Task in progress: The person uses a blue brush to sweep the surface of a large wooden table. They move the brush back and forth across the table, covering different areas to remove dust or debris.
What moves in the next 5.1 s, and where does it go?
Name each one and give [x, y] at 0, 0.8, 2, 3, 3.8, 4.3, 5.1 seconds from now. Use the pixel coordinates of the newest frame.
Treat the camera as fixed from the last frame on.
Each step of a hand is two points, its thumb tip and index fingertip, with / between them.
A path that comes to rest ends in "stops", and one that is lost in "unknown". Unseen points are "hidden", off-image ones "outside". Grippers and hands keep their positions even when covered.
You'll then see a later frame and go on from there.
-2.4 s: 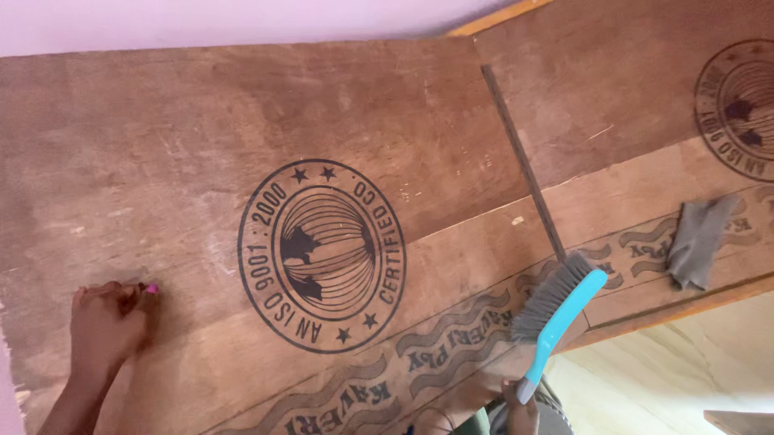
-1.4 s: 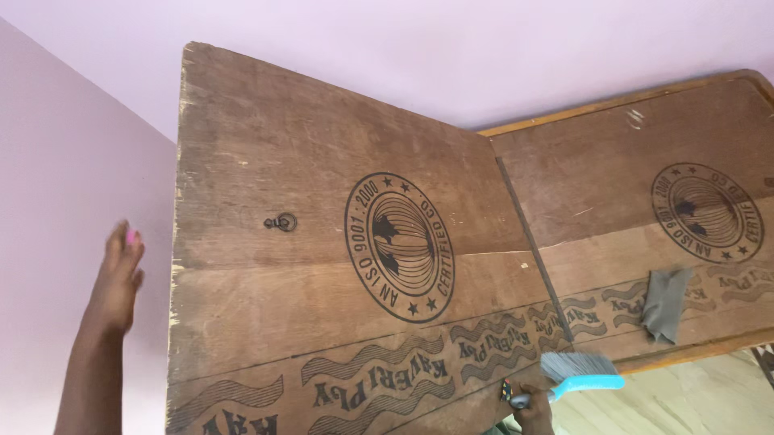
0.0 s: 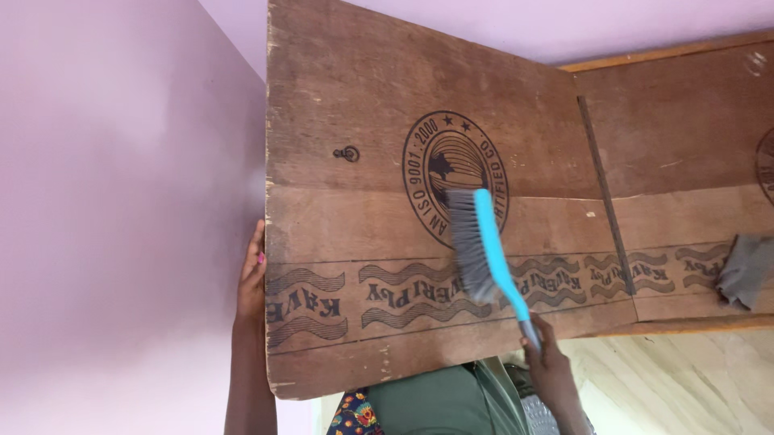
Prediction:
blue hand brush: [490, 254] [526, 262] [577, 324] [587, 227] [561, 170] [417, 91] [375, 75]
plywood lid panel with ring pull: [441, 193] [451, 195] [441, 192] [445, 186] [458, 185] stops
left hand: [265, 253]/[263, 224] [289, 255]/[260, 222] [265, 243]/[256, 247] [270, 247]/[259, 247] [269, 246]/[270, 256] [267, 247]/[270, 259] [260, 252]/[263, 261]
right hand: [525, 338]/[535, 313] [528, 336]/[545, 308] [570, 401]/[587, 390] [571, 275]/[588, 264] [560, 227]/[570, 213] [438, 163]/[445, 133] [429, 137]/[423, 108]

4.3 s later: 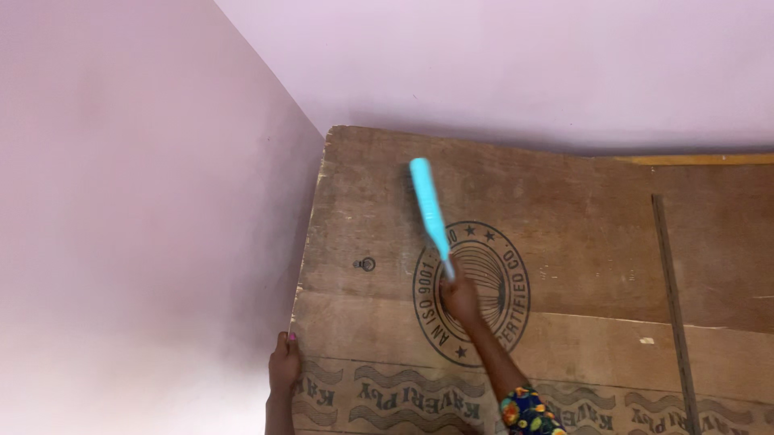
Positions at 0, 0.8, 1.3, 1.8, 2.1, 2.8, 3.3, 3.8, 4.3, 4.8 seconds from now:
blue hand brush: [431, 214] [400, 196] [389, 284] [383, 357] [387, 351] [346, 419] [414, 380] [523, 360] [412, 295] [460, 275]
left hand: [291, 335]/[296, 343] [288, 338]/[293, 341] [274, 338]/[293, 336] [280, 332]/[287, 326] [282, 333]/[287, 327] [283, 328]/[288, 324] [284, 330]/[288, 323] [284, 332]/[289, 327] [286, 336]/[292, 333] [290, 333]/[292, 333]
right hand: [443, 279]/[454, 252] [443, 250]/[442, 223] [452, 333]/[444, 302] [446, 420]/[442, 388] [423, 434]/[427, 399] outside outside outside/[532, 418] [442, 371]/[450, 346] [463, 353]/[480, 325]

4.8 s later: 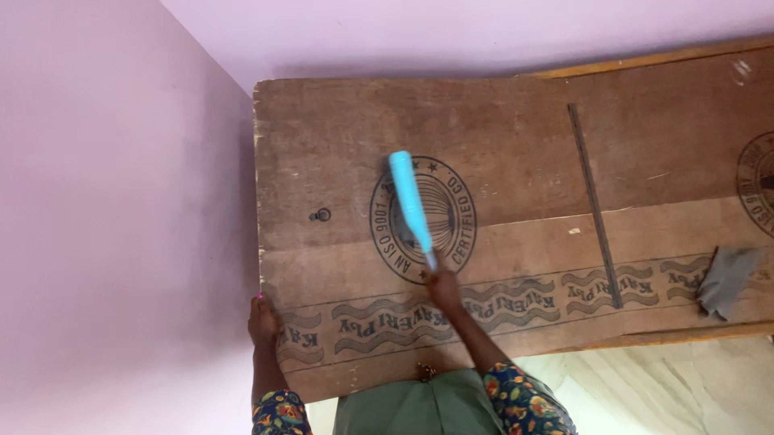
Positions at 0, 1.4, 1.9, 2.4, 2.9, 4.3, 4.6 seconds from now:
blue hand brush: [411, 205] [421, 108] [544, 177] [360, 260] [485, 268] [556, 284] [419, 255]
right hand: [426, 273]/[436, 246] [429, 161]/[441, 143] [525, 218]/[547, 202] [410, 319]/[408, 293] [480, 330]/[497, 308] [533, 331]/[550, 325] [444, 324]/[446, 301]

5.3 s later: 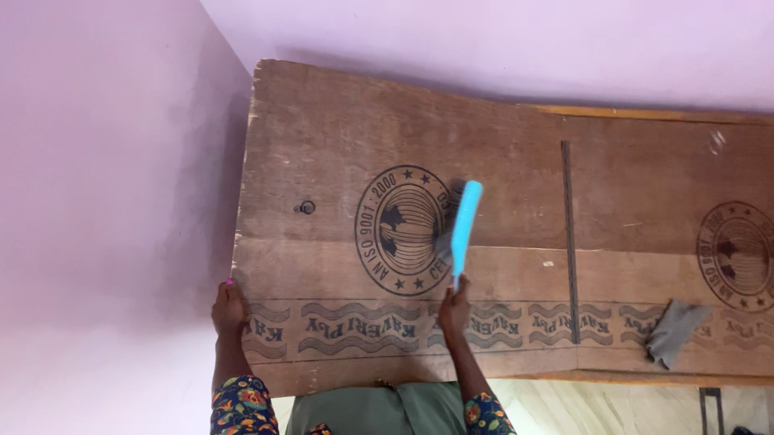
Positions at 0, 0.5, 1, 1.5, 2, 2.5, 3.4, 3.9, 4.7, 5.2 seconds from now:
blue hand brush: [461, 230] [333, 340] [355, 158] [318, 318] [308, 283] [340, 157] [417, 135] [291, 102] [335, 186] [449, 209]
right hand: [451, 281]/[464, 269] [397, 370]/[385, 348] [390, 221]/[391, 195] [395, 307]/[372, 299] [377, 308]/[366, 288] [379, 215]/[382, 192] [423, 187]/[438, 170] [335, 157]/[338, 135] [378, 242]/[384, 221] [440, 261]/[458, 244]

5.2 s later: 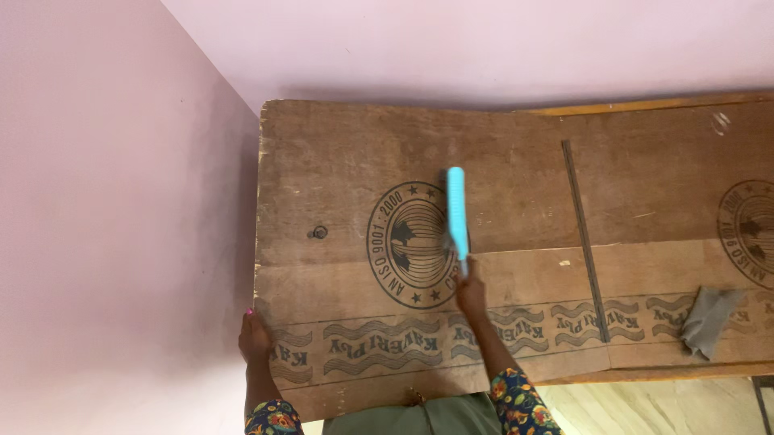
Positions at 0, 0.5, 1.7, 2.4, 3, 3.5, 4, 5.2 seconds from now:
blue hand brush: [456, 220] [508, 261] [496, 323] [560, 363] [389, 255] [562, 249] [539, 245] [532, 247]
left hand: [249, 309]/[252, 309] [251, 308]/[251, 305] [250, 309]/[255, 309] [252, 309]/[258, 310] [248, 309]/[264, 317] [260, 304]/[262, 313] [259, 308]/[264, 324] [254, 306]/[253, 319]
right hand: [454, 271]/[469, 253] [504, 312]/[522, 296] [505, 387]/[519, 373] [550, 426]/[571, 416] [420, 316]/[428, 295] [549, 294]/[568, 284] [528, 299]/[547, 287] [524, 303]/[542, 290]

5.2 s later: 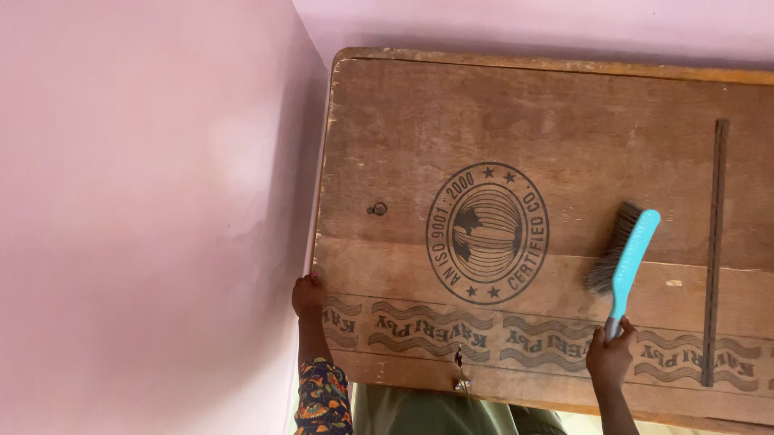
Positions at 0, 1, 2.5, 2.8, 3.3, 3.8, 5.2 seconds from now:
blue hand brush: [628, 262] [624, 259] [588, 273] [527, 268] [502, 328] [537, 286] [564, 230]
left hand: [314, 269]/[313, 279] [300, 289]/[303, 292] [380, 328]/[338, 320] [386, 323]/[347, 307] outside outside [420, 252]/[398, 238]
right hand: [598, 324]/[627, 315] [591, 320]/[619, 313] [562, 339]/[587, 331] [511, 340]/[532, 330] [522, 408]/[537, 394] [540, 368]/[555, 350] [581, 305]/[595, 293]

